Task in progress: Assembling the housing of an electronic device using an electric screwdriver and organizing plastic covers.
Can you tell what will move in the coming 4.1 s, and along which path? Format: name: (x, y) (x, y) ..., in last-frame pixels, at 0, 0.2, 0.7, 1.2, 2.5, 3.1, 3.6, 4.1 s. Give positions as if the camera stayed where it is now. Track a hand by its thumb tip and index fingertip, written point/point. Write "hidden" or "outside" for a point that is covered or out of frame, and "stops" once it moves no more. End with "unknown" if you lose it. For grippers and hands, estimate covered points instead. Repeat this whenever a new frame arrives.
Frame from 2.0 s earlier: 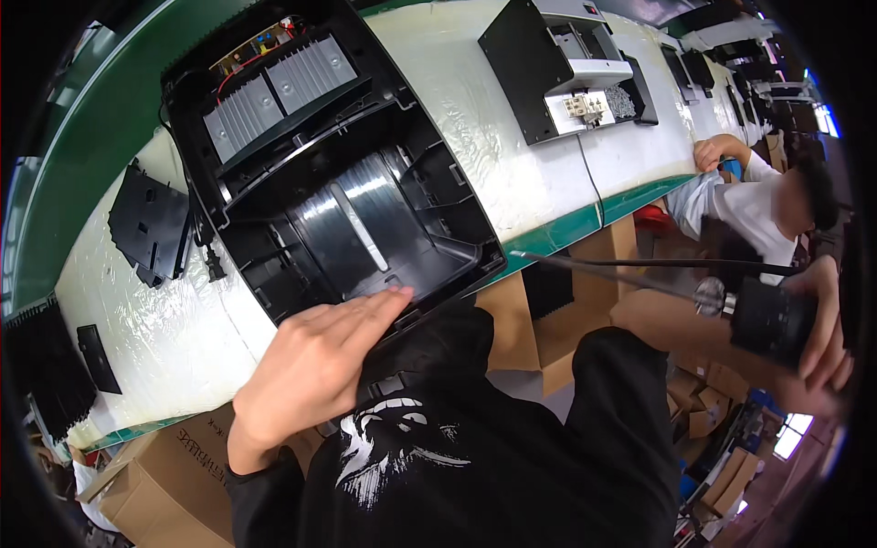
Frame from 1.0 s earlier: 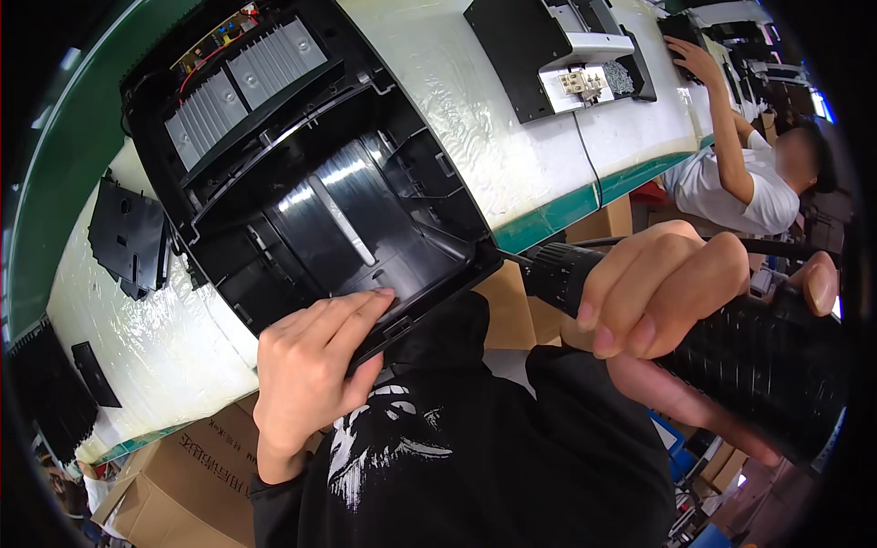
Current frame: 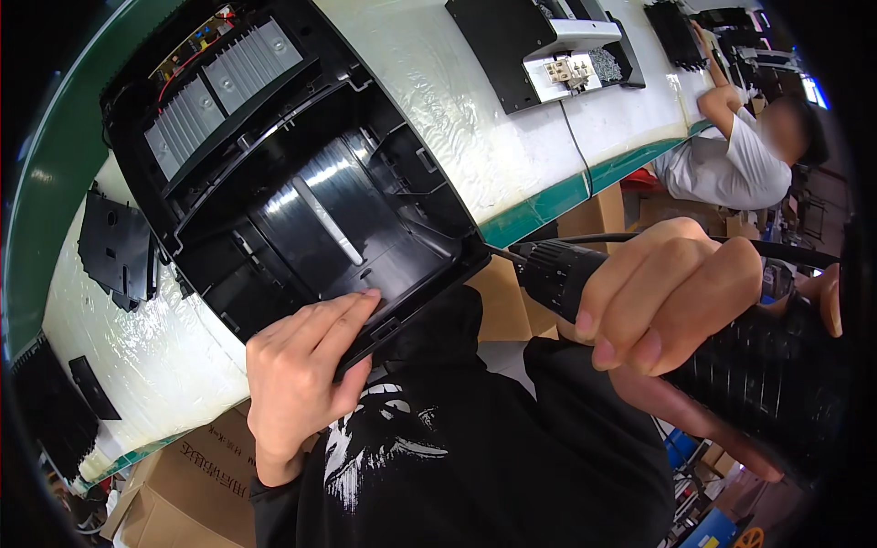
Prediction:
black device housing: (290, 167) (288, 166) (287, 169) (277, 177) (293, 161) (294, 139) (292, 144) (289, 149)
black electric screwdriver: (692, 326) (684, 326) (666, 341) (674, 324) (761, 135) (711, 14) (802, 359) (668, 444)
left hand: (359, 353)/(368, 301) (360, 353)/(369, 300) (363, 356)/(374, 296) (366, 357)/(374, 296) (364, 348)/(321, 336) (381, 325)/(348, 316) unknown
right hand: (703, 394)/(646, 353) (692, 401)/(644, 345) (690, 444)/(674, 325) (701, 488)/(772, 284) (820, 232)/(786, 106) unknown

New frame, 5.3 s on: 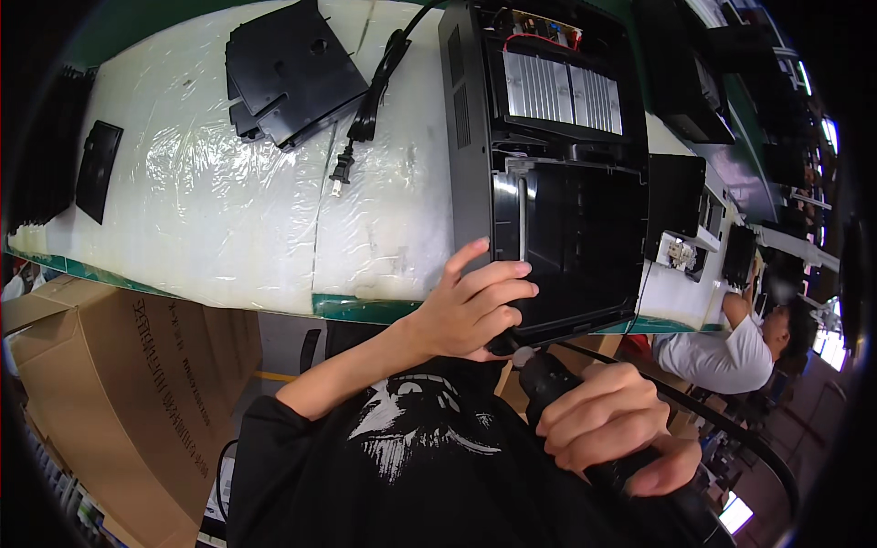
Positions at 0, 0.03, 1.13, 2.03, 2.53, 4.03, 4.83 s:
black device housing: (551, 164) (551, 164) (553, 171) (569, 158) hidden (690, 44) (690, 44)
black electric screwdriver: (603, 432) (605, 435) (669, 297) (665, 287) stops
left hand: (514, 329)/(499, 322) (513, 329)/(498, 322) (478, 349)/(461, 318) (421, 138)/(423, 114) outside (536, 162)/(555, 152) (631, 290)/(639, 298)
right hand: (603, 492)/(639, 479) (601, 493)/(638, 480) (679, 290)/(692, 312) (626, 328)/(625, 276) (636, 124)/(675, 69) (520, 288)/(539, 260) (580, 309)/(578, 312)

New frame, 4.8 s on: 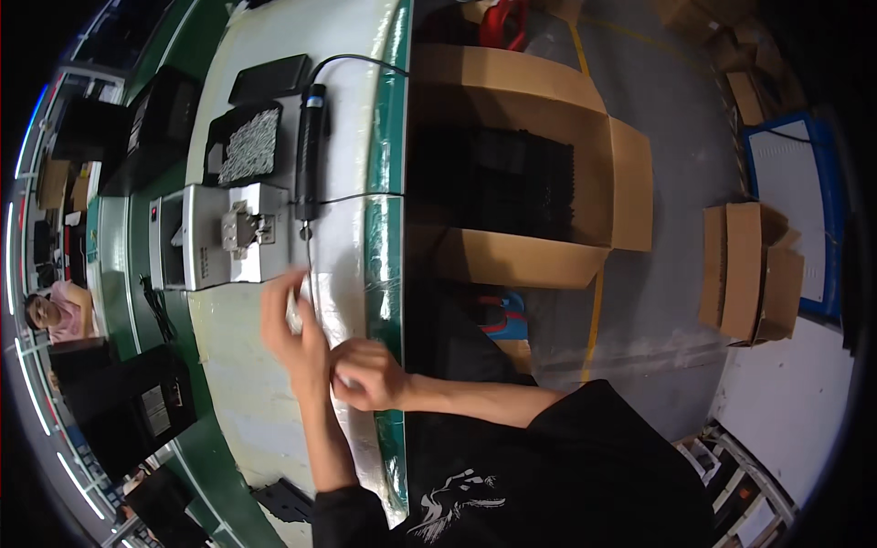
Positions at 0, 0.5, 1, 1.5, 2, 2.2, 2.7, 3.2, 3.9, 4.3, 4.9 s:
thick stack of black plastic covers: hidden hidden (424, 171) (424, 171) (422, 177) (424, 178) (423, 173) (449, 126) (535, 276) (256, 478) (247, 520)
left hand: (297, 298)/(301, 275) (378, 126)/(371, 87) (370, 129)/(344, 96) (379, 128)/(347, 95) (371, 139)/(350, 102) (366, 143)/(351, 106) (366, 148)/(360, 110) (372, 133)/(362, 97) (417, 177)/(407, 143) (383, 374)/(369, 355) (290, 489)/(286, 524)
right hand: (336, 374)/(340, 373) (475, 198)/(483, 190) (426, 195)/(424, 179) (427, 201)/(421, 188) (423, 200)/(416, 193) (423, 196)/(421, 189) (420, 193)/(422, 188) (467, 183)/(473, 154) (599, 328)/(577, 263) (333, 433)/(301, 389) (247, 468)/(250, 457)

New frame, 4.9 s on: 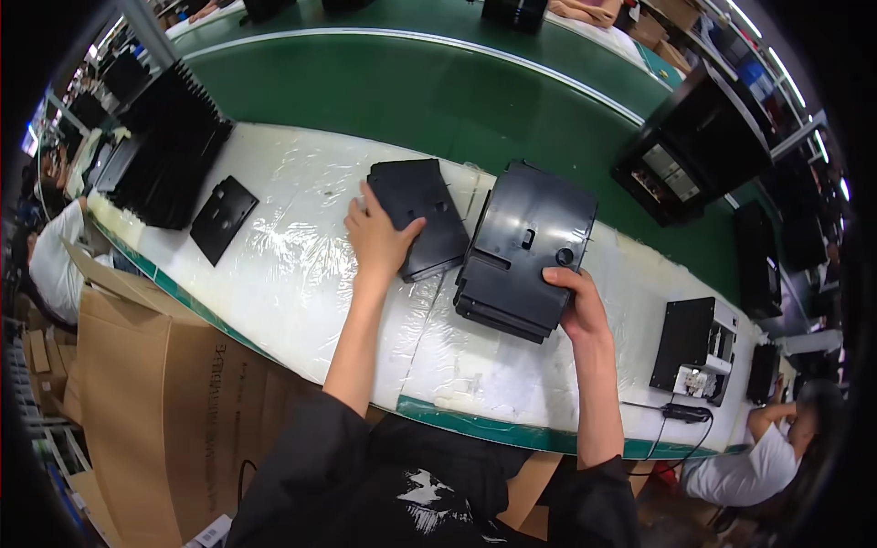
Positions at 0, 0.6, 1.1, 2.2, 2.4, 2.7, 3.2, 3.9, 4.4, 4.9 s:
thin stack of black plastic covers: (418, 216) (293, 252) (332, 219) (390, 214) (373, 209) (366, 216) (389, 190) (393, 189) (391, 180) (391, 180)
thick stack of black plastic covers: (526, 251) (430, 219) (427, 219) (421, 244) (414, 234) (408, 239) (383, 263) (408, 233) stops
left hand: (406, 221)/(354, 183) (276, 250)/(257, 238) (305, 215)/(299, 198) (307, 244)/(339, 225) (290, 236)/(324, 218) (277, 258)/(296, 216) (294, 219)/(324, 202) (294, 235)/(317, 201) (273, 215)/(287, 180) (658, 431)/(664, 430)
right hand: (550, 270)/(538, 262) (446, 224)/(446, 221) (455, 215)/(504, 188) (444, 236)/(448, 225) (419, 244)/(430, 231) (456, 205)/(463, 188) (420, 192)/(458, 164) (416, 228)/(461, 198) (596, 441)/(611, 433) (570, 435)/(588, 431)

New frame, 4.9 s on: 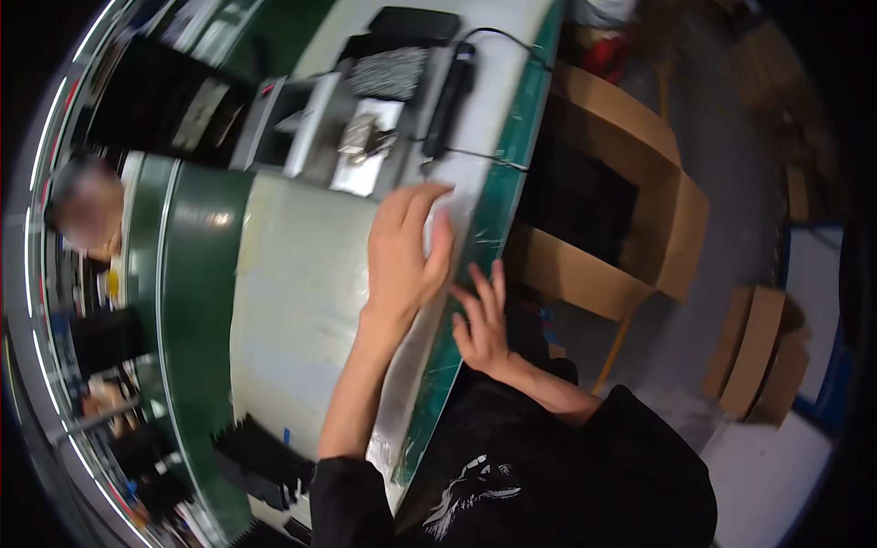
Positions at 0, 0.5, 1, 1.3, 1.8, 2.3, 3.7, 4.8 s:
thick stack of black plastic covers: hidden (556, 229) (556, 229) (556, 229) (548, 230) (547, 231) (646, 286) (310, 447)
left hand: (436, 214)/(440, 193) (512, 86)/(516, 54) (508, 80)/(503, 51) (508, 80)/(485, 45) (464, 70)/(459, 34) (505, 86)/(502, 47) (537, 138)/(539, 120) (348, 427)/(295, 407)
right hand: (459, 316)/(457, 287) (576, 227)/(578, 222) (539, 253)/(536, 242) (537, 248)/(533, 234) (540, 248)/(537, 234) (534, 247)/(530, 234) (656, 313)/(647, 273) (336, 388)/(311, 357)

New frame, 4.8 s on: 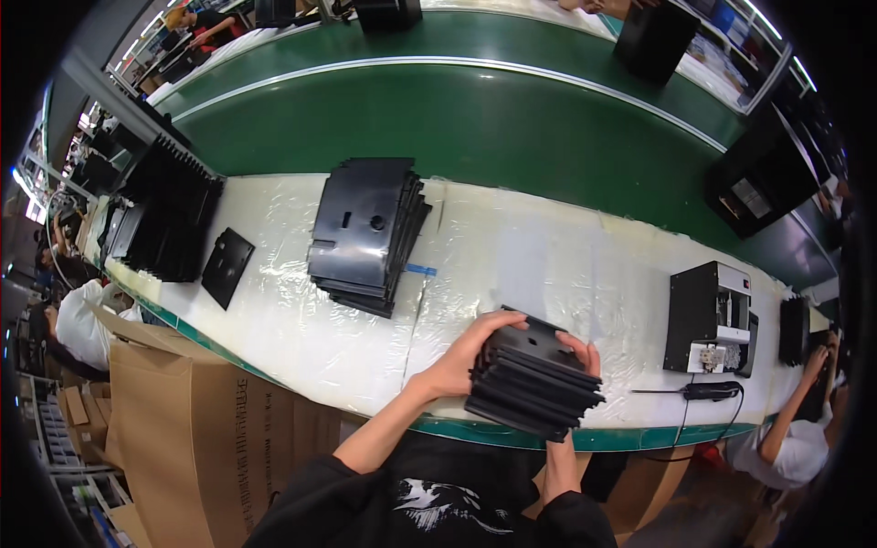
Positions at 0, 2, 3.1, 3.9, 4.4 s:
thick stack of black plastic covers: (391, 260) (397, 225) (387, 244) (364, 259) (339, 275)
thick stack of black plastic covers: (534, 374) (334, 207) (328, 206) (306, 202) (314, 189)
left hand: (510, 380)/(519, 315) (273, 206)/(302, 202) (294, 254)/(311, 239) (244, 222)/(265, 193) (279, 168)/(302, 148)
right hand: (552, 363)/(579, 335) (343, 297)/(379, 249) (393, 259)/(406, 237) (382, 246)/(401, 210) (364, 243)/(385, 204)

